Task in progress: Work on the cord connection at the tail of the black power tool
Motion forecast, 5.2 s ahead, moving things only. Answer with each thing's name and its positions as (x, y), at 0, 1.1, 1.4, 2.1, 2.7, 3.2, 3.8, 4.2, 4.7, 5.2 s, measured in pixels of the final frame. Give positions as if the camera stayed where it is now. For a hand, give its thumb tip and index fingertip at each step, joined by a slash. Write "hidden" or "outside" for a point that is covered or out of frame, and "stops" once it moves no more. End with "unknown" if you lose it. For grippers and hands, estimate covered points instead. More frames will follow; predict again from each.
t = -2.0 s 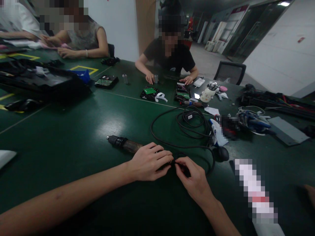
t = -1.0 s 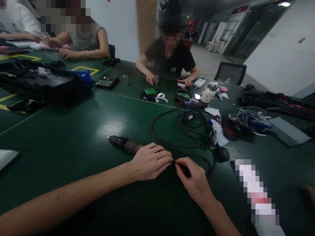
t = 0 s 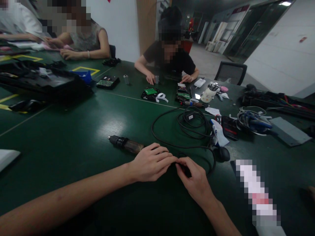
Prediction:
left hand: (170, 166)/(178, 159) (170, 165)/(180, 156) (171, 165)/(181, 156) (171, 165)/(181, 155) (171, 164)/(182, 155) (171, 164)/(181, 154) (172, 164)/(181, 154) stops

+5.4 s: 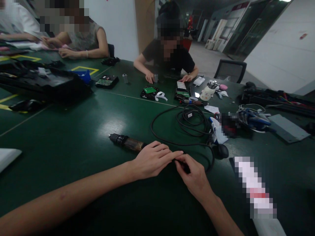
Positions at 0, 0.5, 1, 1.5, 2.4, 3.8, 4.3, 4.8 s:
left hand: (170, 161)/(182, 151) (171, 161)/(181, 150) (171, 162)/(181, 151) (173, 160)/(180, 150) (172, 161)/(180, 151) (172, 162)/(179, 152) (170, 162)/(180, 152) (170, 162)/(171, 157)

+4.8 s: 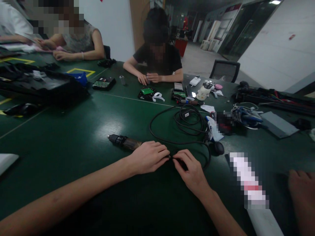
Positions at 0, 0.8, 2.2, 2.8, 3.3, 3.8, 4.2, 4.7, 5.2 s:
black electric screwdriver: (139, 147) (104, 213) outside outside outside outside outside outside outside
black power cord: (183, 130) (185, 199) outside outside outside outside outside outside outside
left hand: (168, 160)/(169, 155) (153, 233)/(150, 225) outside outside outside outside outside outside outside
right hand: (175, 160)/(173, 159) outside outside outside outside outside outside outside outside

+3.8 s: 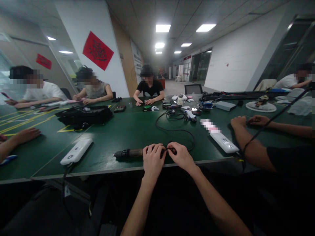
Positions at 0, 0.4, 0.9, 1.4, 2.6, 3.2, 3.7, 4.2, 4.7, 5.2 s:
black electric screwdriver: (140, 153) (140, 153) (140, 153) (134, 148) (135, 141) (144, 143) (141, 150) stops
black power cord: (175, 130) (175, 130) (176, 131) (173, 132) (167, 128) (174, 129) (175, 132) stops
left hand: (165, 151)/(166, 148) (165, 151)/(166, 149) (165, 151)/(167, 147) (157, 146)/(158, 145) (156, 141)/(157, 141) (161, 150)/(159, 141) (164, 151)/(166, 146) stops
right hand: (170, 150)/(167, 149) (170, 150)/(167, 149) (170, 151)/(167, 149) (172, 148)/(168, 145) (167, 151)/(164, 143) (172, 146)/(168, 145) (170, 150)/(166, 148) (170, 149)/(168, 148) stops

